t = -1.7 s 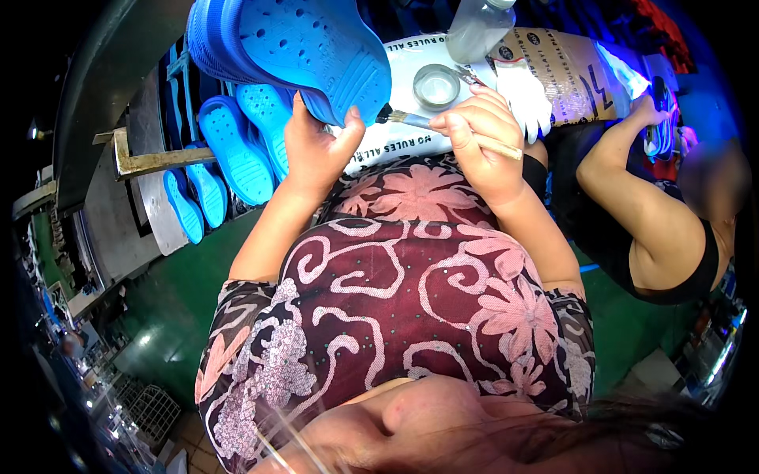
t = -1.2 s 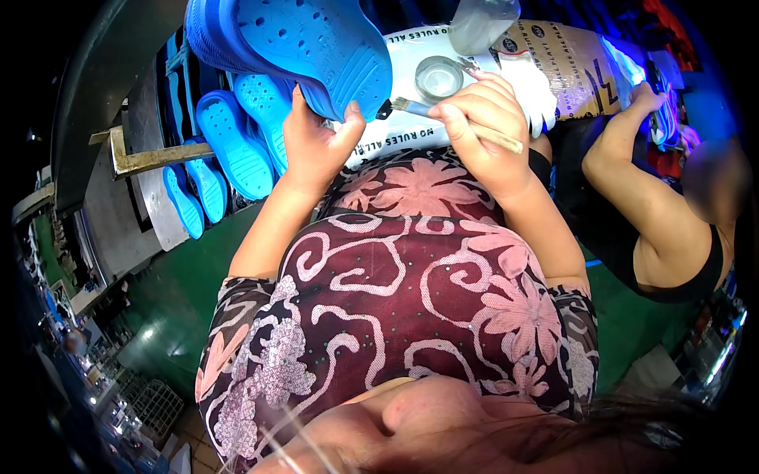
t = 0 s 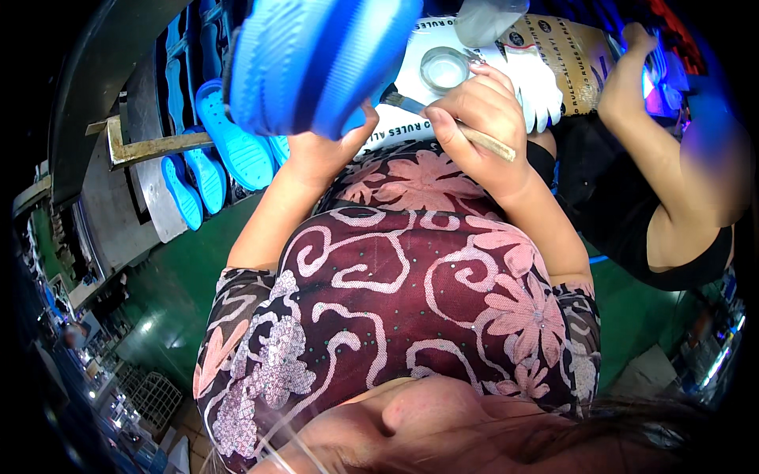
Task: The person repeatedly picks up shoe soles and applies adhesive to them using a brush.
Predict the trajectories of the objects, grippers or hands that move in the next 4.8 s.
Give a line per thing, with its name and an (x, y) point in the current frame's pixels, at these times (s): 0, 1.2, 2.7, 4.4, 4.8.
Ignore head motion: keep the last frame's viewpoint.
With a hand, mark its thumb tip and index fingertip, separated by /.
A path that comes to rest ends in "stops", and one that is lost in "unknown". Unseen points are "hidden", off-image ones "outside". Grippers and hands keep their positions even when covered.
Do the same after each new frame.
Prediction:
wooden-handled brush: (451, 126) (495, 115) (442, 88) (393, 111) (389, 116)
blue shoe sole: (235, 142) hidden (204, 115) (253, 45) (233, 49)
right hand: (433, 115)/(443, 115) (499, 97)/(480, 102) (450, 67)/(433, 80) (370, 99)/(378, 106) (369, 99)/(378, 111)

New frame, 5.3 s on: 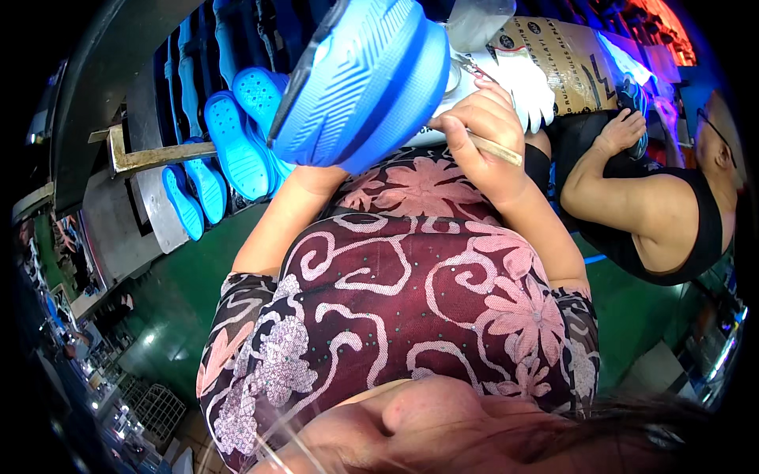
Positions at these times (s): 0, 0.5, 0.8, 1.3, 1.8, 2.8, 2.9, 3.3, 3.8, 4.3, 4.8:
wooden-handled brush: (463, 135) (509, 134) (515, 134) (511, 123) (496, 107) (473, 73) (481, 74) (471, 99) (422, 129) (430, 124) (432, 131)
blue shoe sole: (356, 89) (351, 33) hidden hidden hidden hidden hidden hidden hidden hidden hidden
blue shoe sole: (263, 113) (263, 113) (263, 113) (263, 113) (270, 125) (258, 117) (238, 110) (277, 60) (268, 64) (274, 69) (272, 72)
left hand: (370, 114)/(371, 83) (342, 137)/(349, 64) unknown
right hand: (445, 122)/(449, 127) (500, 115)/(493, 128) (514, 114)/(500, 121) (513, 105)/(495, 111) (495, 92)/(477, 101) (462, 61)/(458, 66) (478, 59)/(466, 66) (485, 77)/(460, 90) (412, 117)/(414, 122) (415, 114)/(420, 118) (417, 122)/(422, 126)

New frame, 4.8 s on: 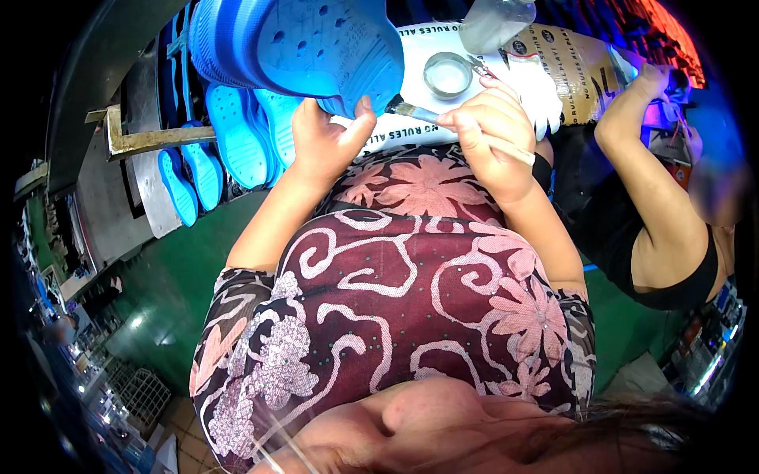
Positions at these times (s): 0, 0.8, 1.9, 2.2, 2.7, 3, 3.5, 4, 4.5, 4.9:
wooden-handled brush: (463, 130) (465, 132) (521, 133) (502, 120) (482, 119) (498, 109) (466, 78) (469, 75) (488, 77) (460, 130)
blue shoe sole: (311, 47) (300, 66) hidden hidden hidden hidden hidden hidden hidden hidden
blue shoe sole: (241, 135) (241, 135) (241, 135) (241, 135) (241, 135) (218, 145) (218, 146) (233, 148) (231, 115) (240, 75)
left hand: (366, 103)/(345, 75) (370, 97)/(365, 72) unknown
right hand: (450, 120)/(452, 124) (453, 119)/(457, 122) (531, 118)/(510, 122) (509, 105)/(489, 110) (486, 102)/(467, 110) (512, 93)/(488, 102) (457, 71)/(458, 71) (464, 65)/(461, 65) (498, 66)/(480, 68) (467, 112)/(446, 114)

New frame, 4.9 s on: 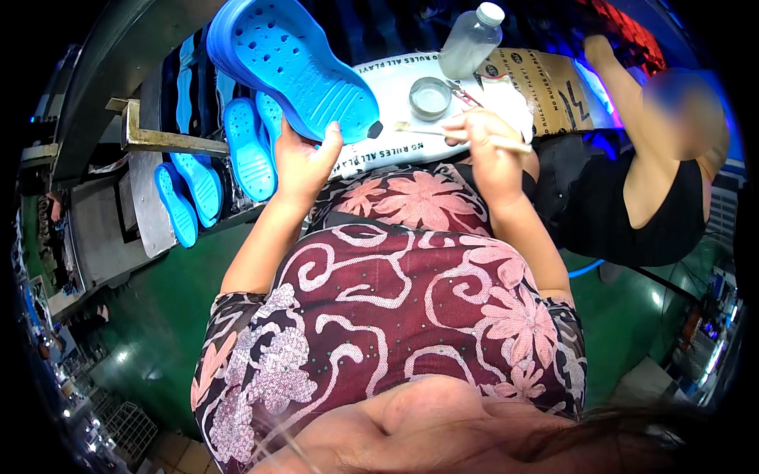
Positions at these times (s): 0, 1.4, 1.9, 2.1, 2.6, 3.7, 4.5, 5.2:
wooden-handled brush: (465, 135) (445, 149) (450, 155) (437, 157) (446, 159) (508, 147) (491, 149) (452, 141)
blue shoe sole: (296, 71) (340, 80) (344, 84) (332, 85) (333, 85) (392, 44) hidden hidden
left hand: (337, 124)/(314, 100) (356, 135)/(340, 109) (356, 139)/(340, 110) (354, 138)/(337, 109) (354, 134)/(336, 109) (343, 116)/(343, 69) outside (255, 160)/(239, 151)
right hand: (470, 119)/(453, 123) (436, 137)/(436, 143) (437, 145)/(440, 148) (426, 150)/(429, 152) (435, 149)/(435, 154) (507, 131)/(490, 135) (499, 137)/(479, 139) (453, 126)/(438, 134)

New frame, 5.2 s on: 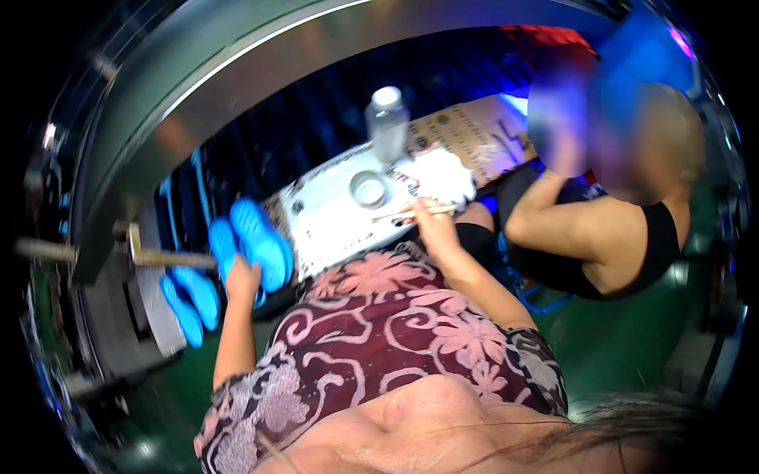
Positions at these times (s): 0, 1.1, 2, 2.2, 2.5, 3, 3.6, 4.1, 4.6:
wooden-handled brush: (415, 213) (376, 231) (373, 235) (380, 233) (375, 240) (381, 239) (408, 218) (417, 213) (438, 218)
blue shoe sole: (262, 243) (279, 185) (286, 189) (284, 190) (279, 191) (267, 197) (282, 185) (291, 168) (378, 142)
left hand: (255, 265)/(239, 258) (316, 232)/(297, 212) (317, 235)/(298, 213) (316, 234)/(297, 212) (318, 235)/(297, 213) (317, 233)/(297, 217) (314, 228)/(293, 205) (311, 217)/(288, 186) (349, 202)/(369, 149)
right hand: (413, 201)/(402, 211) (363, 224)/(367, 230) (360, 232)/(368, 232) (364, 231)/(372, 232) (360, 238)/(368, 238) (367, 236)/(372, 237) (407, 204)/(399, 213) (415, 197)/(405, 209) (427, 202)/(415, 211)

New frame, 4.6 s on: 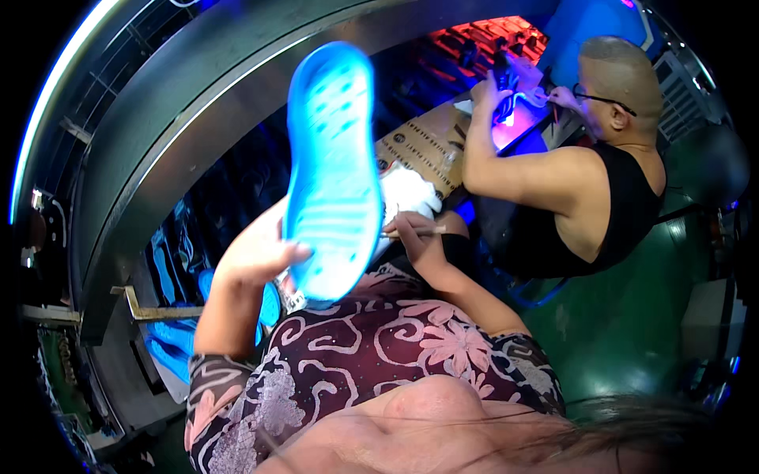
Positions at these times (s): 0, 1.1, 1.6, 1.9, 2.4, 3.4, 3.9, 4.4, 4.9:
wooden-handled brush: (412, 232) (361, 237) (373, 232) (340, 239) (330, 256) (331, 257) (328, 257) (330, 255) (377, 234)
blue shoe sole: hidden (220, 309) (209, 284) (227, 243) (243, 230) (252, 238) (254, 238) (245, 241) (197, 214)
left hand: (312, 229)/(328, 180) (223, 338)/(211, 329) (235, 306)/(232, 298) (266, 276)/(252, 264) (278, 275)/(263, 261) (281, 276)/(265, 260) (280, 271)/(266, 259) (279, 270)/(264, 259) (249, 263)/(230, 243)
right hand: (398, 220)/(390, 231) (353, 226)/(346, 239) (370, 216)/(363, 231) (331, 227)/(329, 240) (316, 249)/(322, 256) (315, 257)/(323, 259) (313, 254)/(320, 259) (316, 249)/(321, 256) (359, 224)/(357, 237)

